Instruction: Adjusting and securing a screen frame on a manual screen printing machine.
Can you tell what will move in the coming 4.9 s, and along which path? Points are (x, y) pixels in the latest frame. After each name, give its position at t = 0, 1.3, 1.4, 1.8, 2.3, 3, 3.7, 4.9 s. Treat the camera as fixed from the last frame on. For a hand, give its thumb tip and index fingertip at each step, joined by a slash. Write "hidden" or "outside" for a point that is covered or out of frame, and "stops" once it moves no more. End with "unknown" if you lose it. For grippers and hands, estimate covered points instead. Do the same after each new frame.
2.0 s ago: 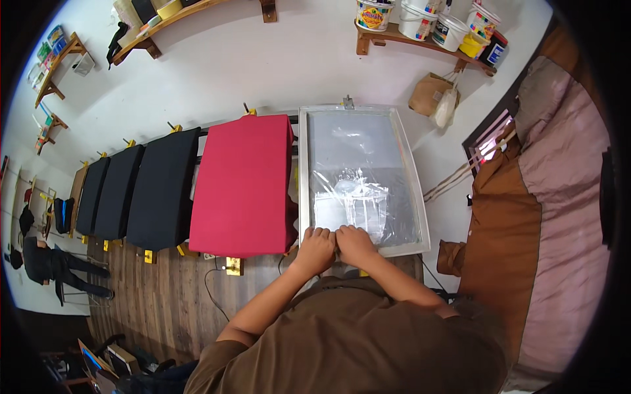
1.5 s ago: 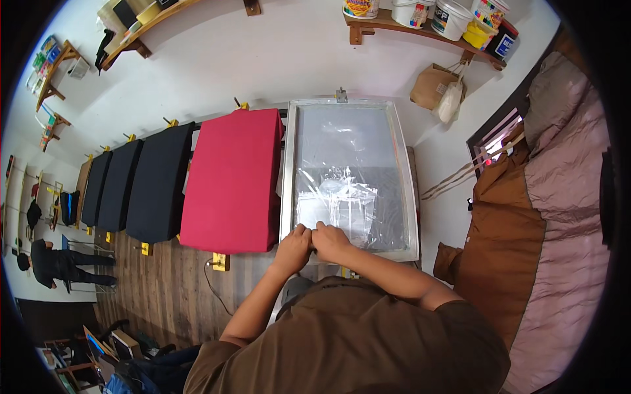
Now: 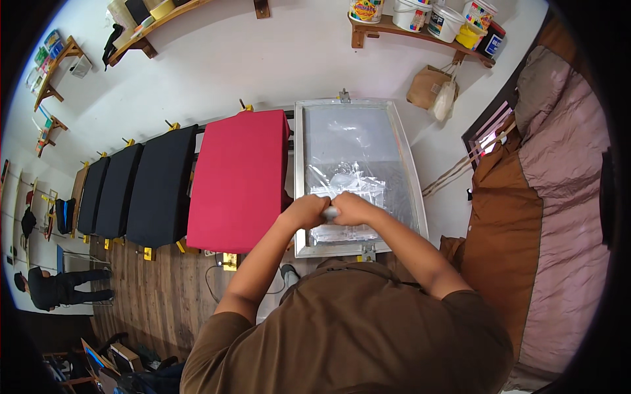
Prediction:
squeegee with metal handle: (329, 213) (326, 192) (325, 193) (328, 212) (331, 233) (328, 195) (326, 193) (333, 235)
left hand: (322, 219)/(322, 209) (321, 198)/(319, 188) (320, 199)/(318, 190) (318, 213)/(322, 208) (321, 234)/(324, 226) (318, 202)/(320, 195) (317, 200)/(319, 192) (328, 239)/(324, 229)
right hand: (337, 220)/(339, 213) (332, 198)/(334, 192) (332, 200)/(335, 194) (336, 214)/(333, 206) (338, 236)/(334, 226) (335, 203)/(339, 196) (334, 200)/(337, 195) (340, 240)/(341, 234)

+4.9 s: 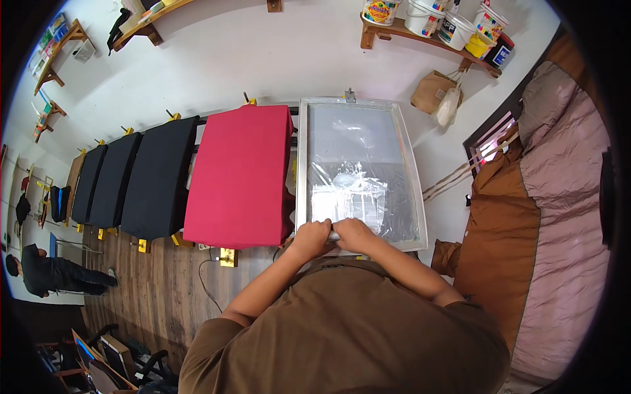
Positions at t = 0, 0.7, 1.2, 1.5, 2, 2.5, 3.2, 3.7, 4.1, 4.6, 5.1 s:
squeegee with metal handle: (333, 235) (328, 185) (327, 189) (328, 194) (330, 221) (330, 238) (328, 191) (328, 194) (330, 215) (333, 239) (329, 188)
left hand: (328, 239)/(325, 229) (323, 192)/(322, 182) (327, 196)/(319, 186) (326, 200)/(321, 194) (324, 224)/(321, 221) (323, 239)/(322, 237) (325, 203)/(320, 195) (323, 200)/(320, 193) (321, 214)/(325, 208) (323, 242)/(322, 238) (324, 197)/(321, 191)
right hand: (340, 241)/(341, 234) (333, 193)/(336, 187) (334, 196)/(335, 190) (335, 199)/(335, 193) (339, 223)/(336, 219) (340, 238)/(337, 234) (337, 198)/(336, 193) (337, 200)/(336, 196) (338, 217)/(335, 209) (341, 244)/(339, 234) (337, 195)/(336, 189)

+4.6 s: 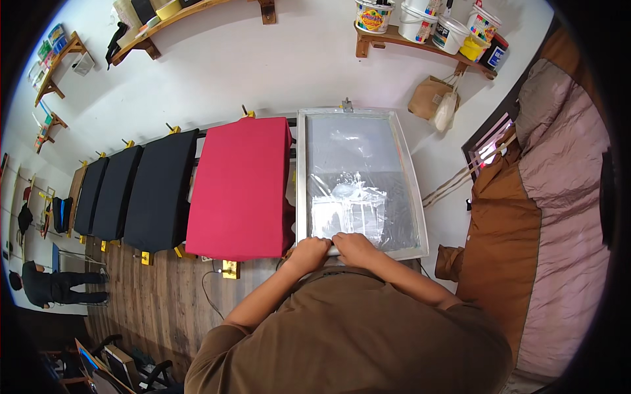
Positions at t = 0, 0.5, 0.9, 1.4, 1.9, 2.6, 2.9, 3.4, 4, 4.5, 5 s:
squeegee with metal handle: (333, 249) (328, 199) (326, 196) (326, 199) (331, 225) (331, 244) (331, 212) (327, 201) (330, 231) (332, 246) (326, 195)
left hand: (323, 253)/(323, 249) (323, 208)/(320, 202) (321, 207)/(320, 199) (321, 206)/(319, 200) (321, 229)/(321, 226) (322, 247)/(321, 245) (321, 219)/(320, 217) (318, 207)/(319, 202) (319, 234)/(323, 225) (322, 251)/(321, 247) (315, 201)/(318, 198)
right hand: (341, 254)/(339, 245) (336, 205)/(335, 200) (335, 203)/(334, 198) (335, 204)/(334, 199) (339, 231)/(339, 223) (339, 250)/(340, 242) (339, 220)/(337, 213) (336, 206)/(334, 200) (339, 237)/(334, 224) (341, 252)/(339, 242) (333, 202)/(330, 195)

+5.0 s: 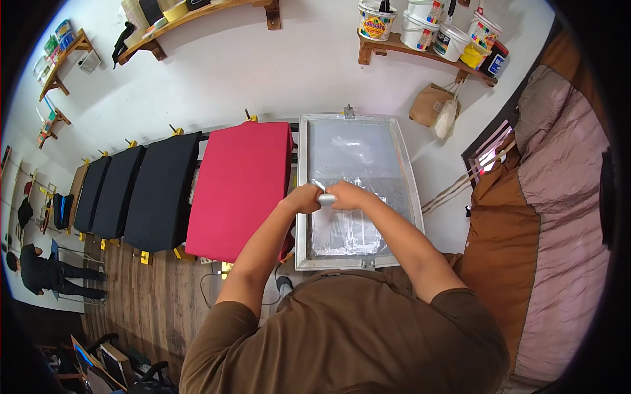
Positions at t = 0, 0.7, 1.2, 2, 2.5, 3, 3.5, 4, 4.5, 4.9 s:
squeegee with metal handle: (326, 199) (327, 207) (333, 241) (331, 217) (329, 224) (331, 251) (330, 208) (328, 201) (329, 223) (331, 241)
left hand: (315, 205)/(319, 202) (316, 212)/(319, 209) (322, 241)/(323, 240) (319, 222)/(321, 218) (318, 227)/(321, 218) (320, 253)/(319, 250) (320, 215)/(320, 211) (316, 207)/(319, 205) (316, 228)/(319, 227) (318, 245)/(320, 245)
right hand: (334, 206)/(331, 199) (335, 212)/(333, 205) (339, 247)/(338, 236) (340, 223)/(337, 215) (335, 229)/(332, 218) (339, 255)/(336, 244) (339, 215)/(335, 209) (334, 210)/(332, 202) (336, 229)/(335, 221) (337, 247)/(337, 240)

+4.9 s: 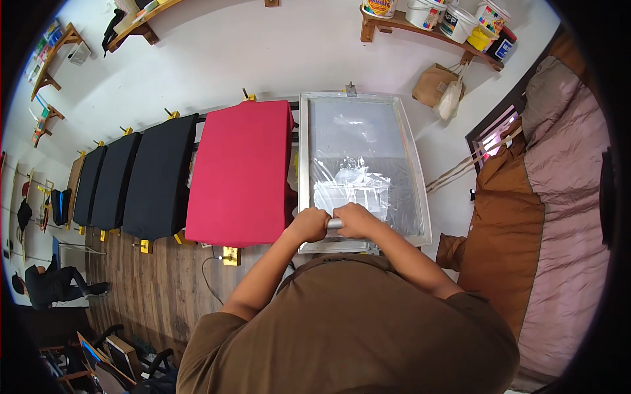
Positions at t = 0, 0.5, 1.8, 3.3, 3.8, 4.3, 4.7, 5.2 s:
squeegee with metal handle: (334, 224) (335, 233) (331, 192) (330, 181) (331, 202) (336, 233) (336, 243) (333, 245)
left hand: (321, 227)/(323, 228) (322, 235)/(324, 235) (318, 198)/(322, 193) (319, 187)/(324, 186) (321, 205)/(324, 204) (326, 231)/(326, 232) (327, 244)/(329, 236) (325, 257)/(321, 232)
right hand: (341, 230)/(340, 222) (342, 239)/(341, 231) (339, 200)/(336, 190) (338, 189)/(336, 181) (341, 208)/(338, 199) (344, 235)/(341, 226) (344, 248)/(340, 235) (340, 257)/(340, 237)

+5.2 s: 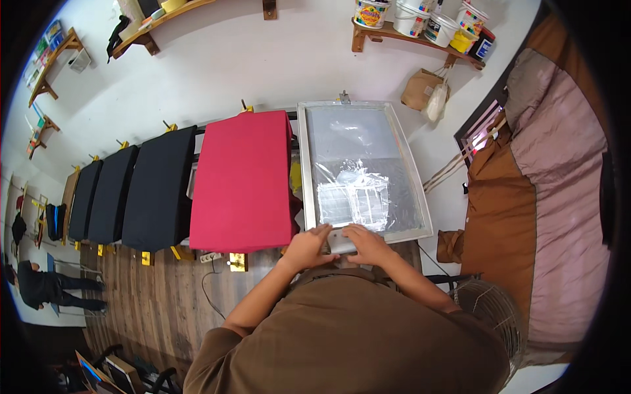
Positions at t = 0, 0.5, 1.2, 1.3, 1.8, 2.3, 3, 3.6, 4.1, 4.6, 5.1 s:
left hand: (334, 255)/(328, 230) (258, 261)/(249, 263) (255, 251)/(247, 257) (254, 251)/(247, 257) (253, 249)/(244, 252) (258, 249)/(247, 252) (254, 243)/(244, 248) (249, 238)/(244, 245) (249, 238)/(244, 245) (252, 242)/(245, 247) (253, 243)/(244, 247)
right hand: (348, 254)/(346, 234) (385, 248)/(389, 251) (387, 248)/(376, 258) (387, 249)/(378, 258) stops

